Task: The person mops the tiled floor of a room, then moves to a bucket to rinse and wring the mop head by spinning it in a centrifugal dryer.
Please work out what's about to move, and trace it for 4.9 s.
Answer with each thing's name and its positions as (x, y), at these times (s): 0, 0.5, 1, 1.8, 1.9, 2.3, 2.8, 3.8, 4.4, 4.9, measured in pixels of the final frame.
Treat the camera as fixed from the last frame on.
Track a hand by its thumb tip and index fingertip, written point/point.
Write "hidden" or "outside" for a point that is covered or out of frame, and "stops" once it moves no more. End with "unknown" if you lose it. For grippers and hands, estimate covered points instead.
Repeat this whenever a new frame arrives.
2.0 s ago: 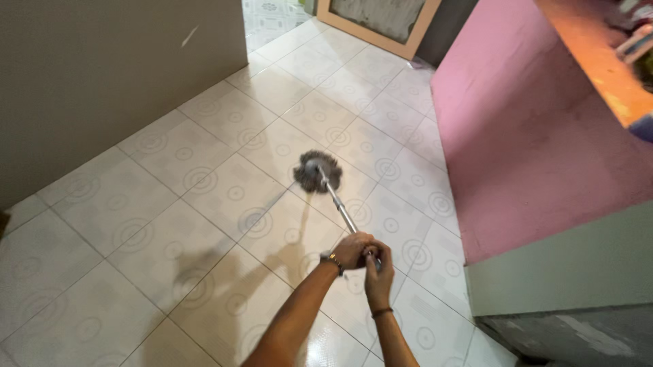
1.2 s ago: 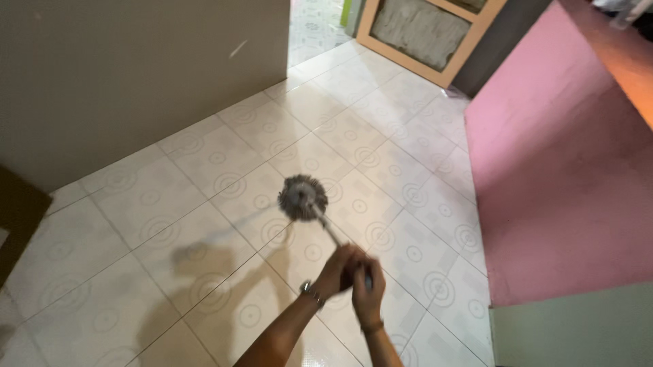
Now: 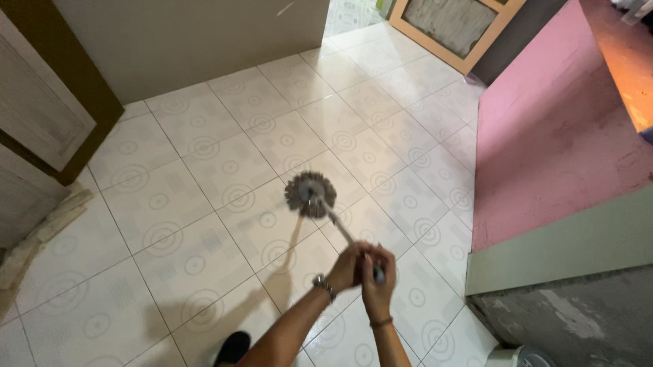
gray spin mop with metal handle: (334, 218) (326, 206) (287, 200) (253, 230) (258, 231) (294, 202) (280, 252) (393, 266) (449, 189) (468, 186)
left hand: (375, 264)/(374, 254) (383, 256)/(380, 253) (324, 243)/(324, 239) (268, 270)/(280, 249) (264, 281)/(270, 263) (281, 260)/(288, 239) (269, 286)/(288, 260) (384, 304)/(390, 307) (440, 226)/(440, 220) (469, 238)/(467, 227)
right hand: (368, 258)/(374, 247) (386, 243)/(387, 230) (306, 237)/(304, 227) (229, 251)/(226, 240) (221, 260)/(217, 248) (246, 252)/(245, 241) (237, 271)/(237, 253) (380, 298)/(373, 296) (437, 206)/(436, 205) (476, 211)/(463, 215)

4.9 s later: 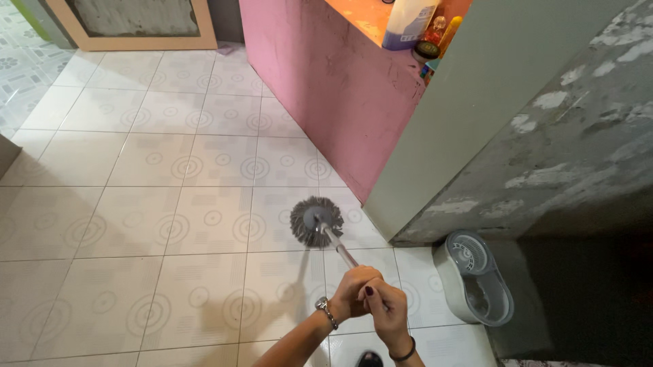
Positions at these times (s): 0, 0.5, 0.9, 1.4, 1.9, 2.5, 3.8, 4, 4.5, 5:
gray spin mop with metal handle: (341, 249) (363, 204) (415, 208) (356, 168) (387, 167) (338, 132) (330, 147) (350, 169) (320, 206) (306, 280)
left hand: (384, 294)/(374, 287) (406, 243)/(398, 239) (486, 243)/(474, 237) (398, 206)/(391, 206) (442, 192)/(429, 196) (376, 161)/(372, 160) (393, 141)/(381, 142) (428, 168)/(418, 164) (381, 219)/(377, 213) (382, 255)/(376, 258)
right hand: (370, 284)/(364, 295) (395, 233)/(391, 236) (494, 238)/(488, 250) (388, 208)/(388, 210) (437, 189)/(439, 200) (370, 152)/(372, 164) (389, 142)/(381, 148) (449, 144)/(449, 158) (374, 214)/(373, 219) (392, 258)/(389, 268)

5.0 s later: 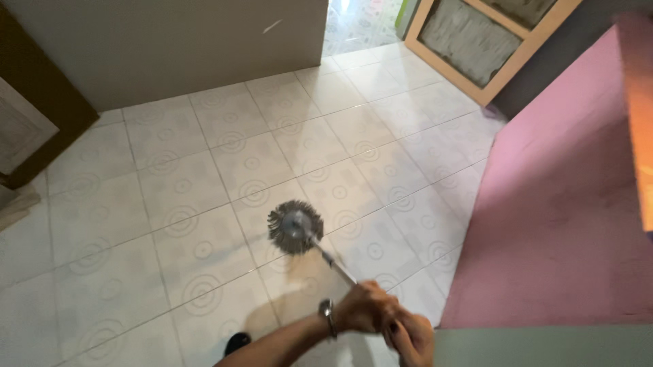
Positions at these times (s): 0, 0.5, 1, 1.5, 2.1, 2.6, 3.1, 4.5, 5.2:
gray spin mop with metal handle: (330, 260) (279, 167) (280, 164) (307, 130) (302, 114) (283, 101) (222, 115) (261, 65) (296, 74)
left hand: (396, 317)/(389, 313) (306, 204)/(305, 195) (312, 204)/(309, 200) (332, 169)/(331, 167) (347, 157)/(336, 160) (319, 138)/(318, 133) (268, 136)/(265, 135) outside (271, 66)/(286, 38)
right hand: (398, 325)/(389, 330) (285, 188)/(287, 195) (275, 180)/(275, 185) (319, 157)/(322, 165) (322, 142)/(324, 151) (305, 121)/(304, 129) (245, 90)/(235, 102) (261, 97)/(273, 92) (287, 74)/(301, 71)

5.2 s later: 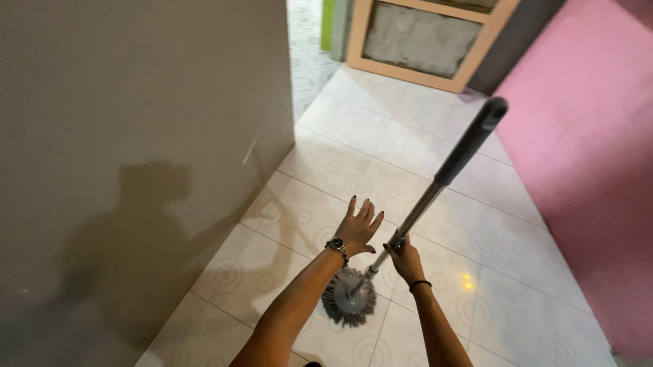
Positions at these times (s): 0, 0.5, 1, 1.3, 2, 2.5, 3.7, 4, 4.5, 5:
gray spin mop with metal handle: (396, 241) (512, 273) outside outside hidden hidden outside outside outside outside
left hand: (373, 253)/(381, 211) (473, 297)/(497, 256) outside outside outside outside outside outside outside outside
right hand: (385, 245)/(398, 233) (499, 280)/(509, 271) outside outside unknown

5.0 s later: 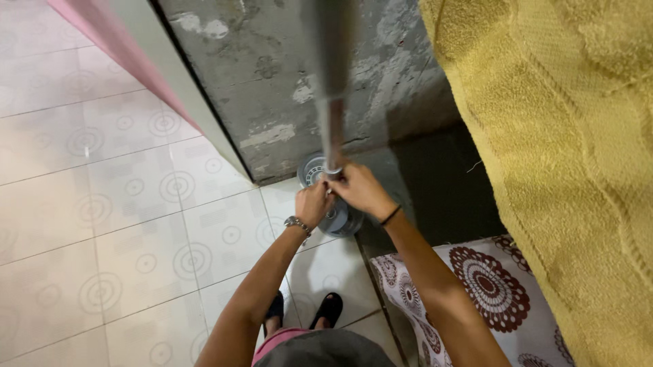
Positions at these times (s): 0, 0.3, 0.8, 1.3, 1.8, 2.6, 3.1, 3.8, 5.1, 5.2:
gray spin mop with metal handle: (333, 171) (374, 162) (368, 169) (369, 166) (364, 168) (355, 176) (351, 182) (354, 174) (352, 191) (353, 189)
left hand: (333, 193)/(327, 178) (365, 184)/(360, 168) (365, 178)/(360, 168) (369, 174)/(367, 157) (366, 174)/(366, 162) (355, 187)/(350, 181) (351, 190)/(347, 188) (356, 180)/(355, 175) (352, 196)/(353, 189) (356, 198)/(358, 191)
right hand: (329, 179)/(332, 169) (369, 172)/(370, 158) (361, 168)/(363, 156) (364, 167)/(365, 155) (360, 165)/(364, 156) (351, 180)/(356, 172) (347, 183)/(353, 179) (349, 175)/(355, 172) (345, 185)/(348, 180) (345, 185)/(349, 179)

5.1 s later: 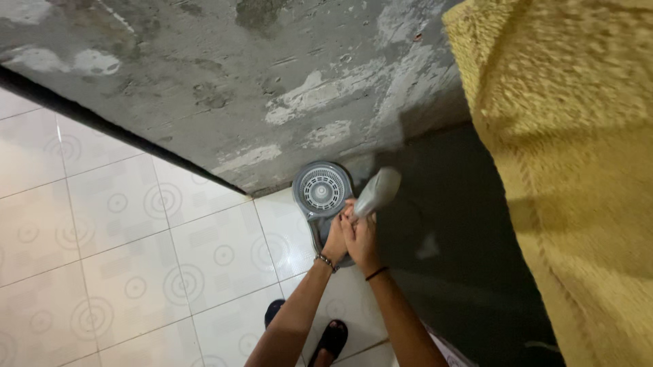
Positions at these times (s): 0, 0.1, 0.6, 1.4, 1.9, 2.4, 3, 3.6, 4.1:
gray spin mop with metal handle: (355, 216) (356, 214) (348, 228) (356, 210) (376, 173) (368, 134) (342, 153) (364, 62) (399, 44)
left hand: (356, 218)/(359, 208) (362, 219)/(364, 210) (355, 233)/(355, 221) (362, 230)/(351, 208) (379, 233)/(372, 205) (361, 178)/(355, 143) (339, 178)/(332, 152) (415, 1)/(404, 2) outside
right hand: (343, 217)/(347, 209) (344, 216)/(349, 208) (340, 237)/(346, 228) (372, 249)/(377, 215) (358, 202)/(365, 194) (347, 169)/(355, 157) (335, 170)/(340, 168) (324, 85)/(350, 51) (351, 96)/(364, 79)

